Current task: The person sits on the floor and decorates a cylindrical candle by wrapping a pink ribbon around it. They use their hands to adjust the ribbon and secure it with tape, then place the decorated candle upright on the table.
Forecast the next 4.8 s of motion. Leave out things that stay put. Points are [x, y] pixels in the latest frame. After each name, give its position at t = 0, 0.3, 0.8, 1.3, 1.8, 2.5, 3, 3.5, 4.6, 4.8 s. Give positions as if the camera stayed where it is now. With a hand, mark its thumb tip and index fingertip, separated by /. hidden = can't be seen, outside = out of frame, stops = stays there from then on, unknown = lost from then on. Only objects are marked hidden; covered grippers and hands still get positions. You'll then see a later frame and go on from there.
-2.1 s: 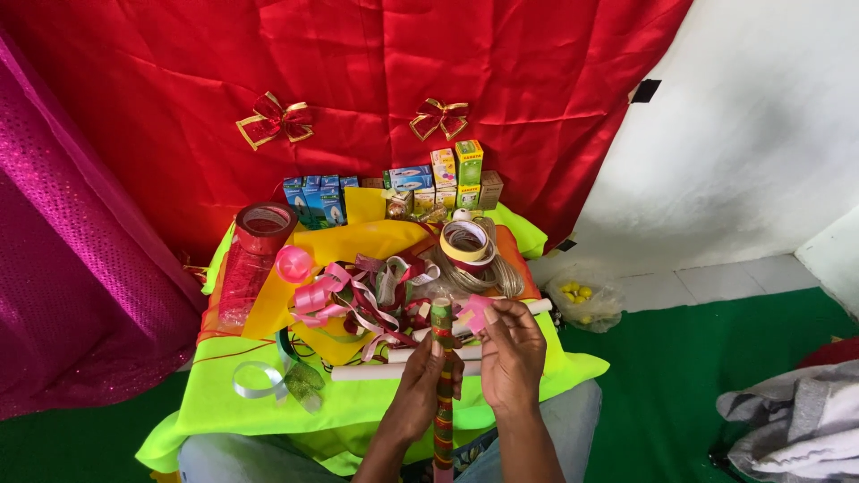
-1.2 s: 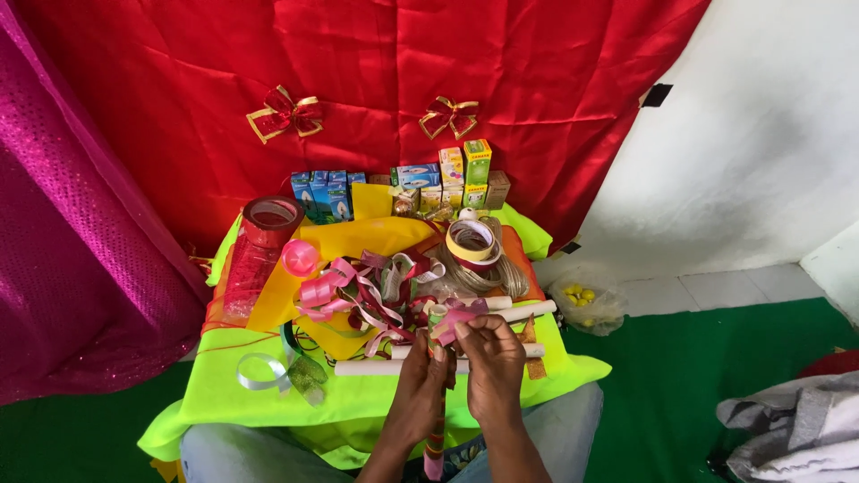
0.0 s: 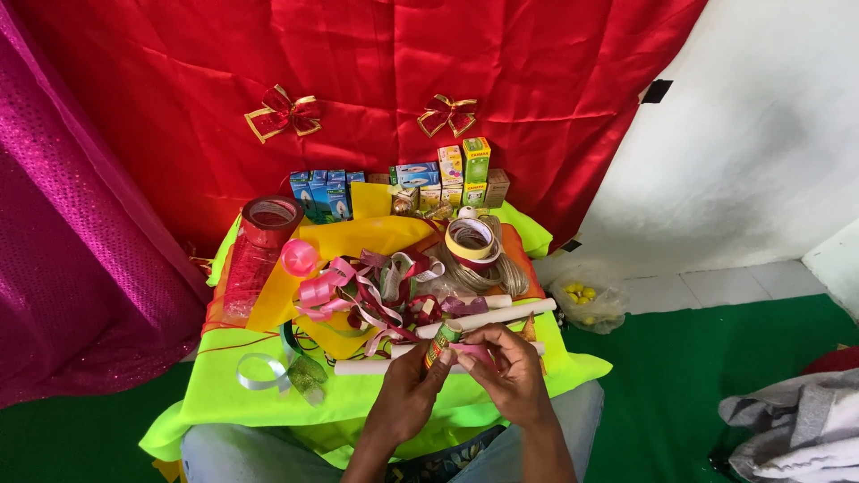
striped decorated candle tube: [409, 396] [408, 391] [425, 375] [426, 377] [425, 381] [425, 382] [426, 381] [425, 383] [427, 384] [431, 387]
short pink ribbon piece: [468, 353] [459, 357] [461, 356] [465, 364] [460, 367] [458, 370] [464, 370] [457, 369] [461, 373] [462, 366]
left hand: [453, 350]/[439, 378] [443, 345]/[450, 336] [448, 351]/[451, 373] [450, 351]/[451, 379] [444, 347]/[435, 397] [440, 349]/[437, 400] [455, 352]/[447, 387] [444, 344]/[441, 401] [445, 347]/[445, 396] [462, 372]/[457, 368]

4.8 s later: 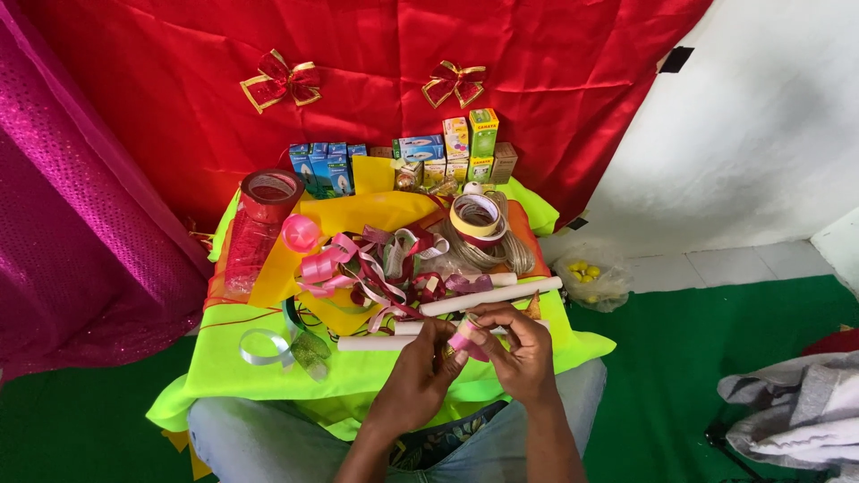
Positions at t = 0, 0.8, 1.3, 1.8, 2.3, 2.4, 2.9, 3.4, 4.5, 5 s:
striped decorated candle tube: [435, 365] [430, 359] [426, 358] [410, 375] [423, 376] [423, 379] [423, 385] [427, 389] [429, 391] [434, 390]
short pink ribbon piece: [466, 343] [465, 335] [463, 332] [461, 332] [467, 334] [465, 331] [456, 324] [461, 325] [462, 336] [456, 321]
left hand: [466, 350]/[461, 346] [444, 337]/[446, 333] [454, 343]/[447, 344] [447, 338]/[453, 326] [448, 339]/[459, 325] [458, 343]/[451, 336] [437, 328]/[451, 338] [438, 328]/[456, 345] [456, 340]/[460, 378] [446, 325]/[465, 361]

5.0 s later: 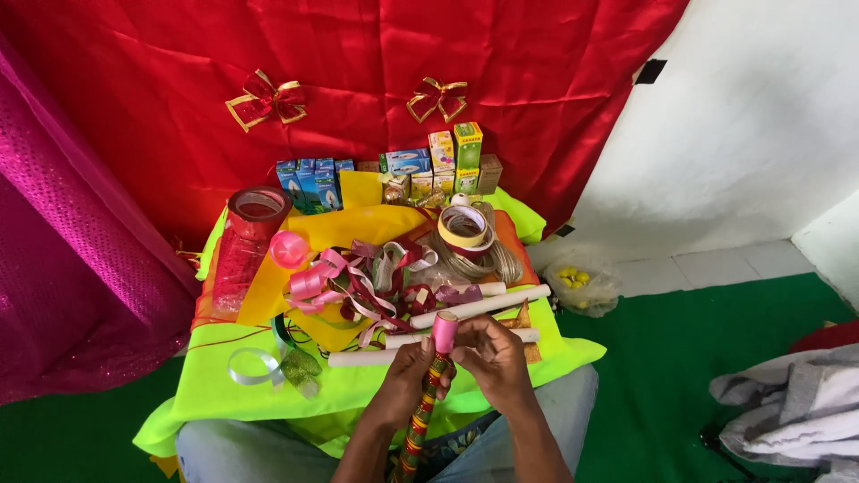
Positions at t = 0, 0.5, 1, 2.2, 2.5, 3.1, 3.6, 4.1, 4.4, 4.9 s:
striped decorated candle tube: [424, 402] [418, 397] [401, 392] [417, 408] [428, 398] [439, 353] [451, 339] [454, 349] [455, 353] [457, 344]
short pink ribbon piece: [444, 333] [422, 319] [393, 308] [404, 325] [418, 320] [391, 297] [400, 295] [389, 324] [383, 341] [390, 327]
left hand: [434, 337]/[455, 373] [413, 325]/[437, 365] [385, 319]/[413, 325] [375, 333]/[436, 327] [392, 323]/[448, 338] [383, 304]/[418, 298] [382, 329]/[385, 335] [394, 323]/[409, 341] [404, 310]/[403, 320] [384, 337]/[373, 347]
right hand: [449, 351]/[450, 340] [440, 358]/[428, 334] [453, 373]/[455, 386] [482, 330]/[473, 316] [442, 344]/[432, 321] [438, 365]/[430, 351] [451, 354]/[450, 323] [449, 358]/[447, 330] [462, 364]/[448, 334] [464, 358]/[460, 327]

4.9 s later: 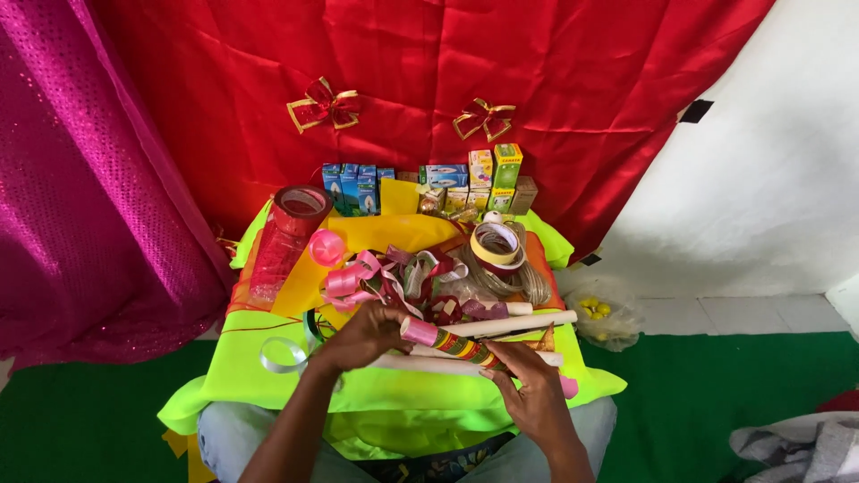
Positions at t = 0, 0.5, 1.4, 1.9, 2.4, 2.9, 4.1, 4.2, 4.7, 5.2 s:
striped decorated candle tube: [483, 356] [450, 373] [463, 325] [465, 316] stops
short pink ribbon piece: [419, 331] [379, 355] [393, 320] hidden hidden hidden hidden hidden hidden hidden
cream and black utility knife: [510, 335] [510, 335] hidden hidden hidden hidden [524, 284] [519, 286] [501, 302] [482, 319]
left hand: [411, 340]/[401, 349] [385, 369]/[390, 381] [398, 341]/[398, 338] [404, 325]/[406, 331] [401, 322]/[405, 329] [405, 311]/[411, 312] [403, 318]/[406, 317] [402, 319]/[406, 318] [404, 319]/[407, 323] [405, 309]/[406, 310]
right hand: [489, 370]/[486, 340] [452, 386]/[447, 356] [469, 337]/[458, 310] [484, 325]/[477, 312] [500, 348]/[489, 349] [497, 342]/[496, 347] [530, 284]/[560, 253] [533, 287]/[565, 264] [523, 305]/[527, 311] [508, 327]/[490, 316]

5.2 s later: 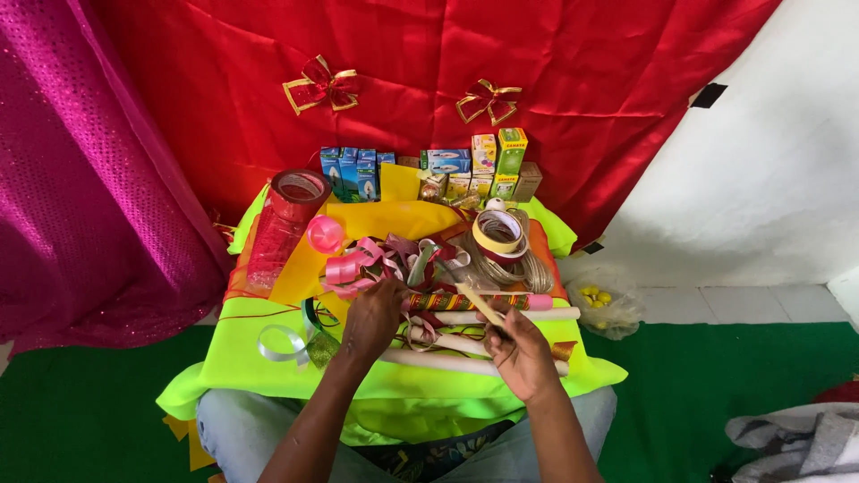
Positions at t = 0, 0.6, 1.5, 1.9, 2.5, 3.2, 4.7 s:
cream and black utility knife: [483, 306] [480, 318] [455, 329] [450, 325] [450, 315] [506, 322] [504, 340]
left hand: [405, 294]/[406, 295] [403, 285]/[402, 283] [395, 287]/[399, 280] [393, 291]/[395, 286] [396, 287]/[395, 288] [374, 302]/[376, 299] [399, 314]/[400, 290]
right hand: [510, 313]/[491, 302] [498, 329]/[492, 330] [465, 344]/[463, 337] [458, 342]/[458, 333] [461, 335]/[461, 328] [529, 329]/[519, 319] [536, 315]/[530, 293]

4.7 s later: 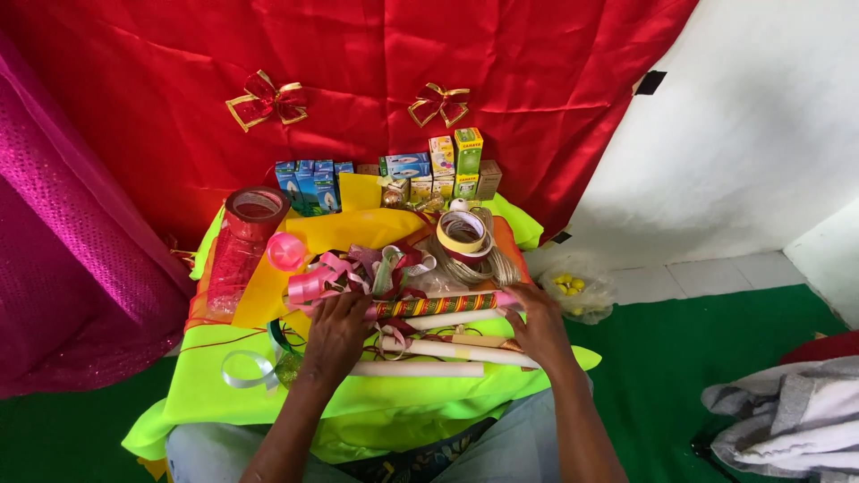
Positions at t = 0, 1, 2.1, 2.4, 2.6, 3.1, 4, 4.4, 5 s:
striped decorated candle tube: [432, 306] [412, 309] [398, 305] [395, 305] [406, 314] [398, 304] [398, 319] [393, 327] [401, 345]
short pink ribbon piece: hidden [323, 318] [307, 338] [304, 342] [314, 346] [315, 321] [310, 318] [305, 331] [308, 350]
left hand: [373, 324]/[371, 299] [340, 317]/[328, 300] [319, 344]/[301, 323] [315, 348]/[298, 335] [326, 350]/[306, 347] [333, 326]/[301, 296] [345, 318]/[338, 307] [341, 336]/[324, 373] [352, 353]/[352, 328]
right hand: [507, 311]/[499, 290] [485, 308]/[490, 292] [483, 313]/[486, 295] [503, 332]/[482, 308] [499, 313]/[506, 275] [506, 326]/[495, 298] [478, 330]/[486, 307] [477, 323]/[483, 312] [478, 347]/[487, 338]

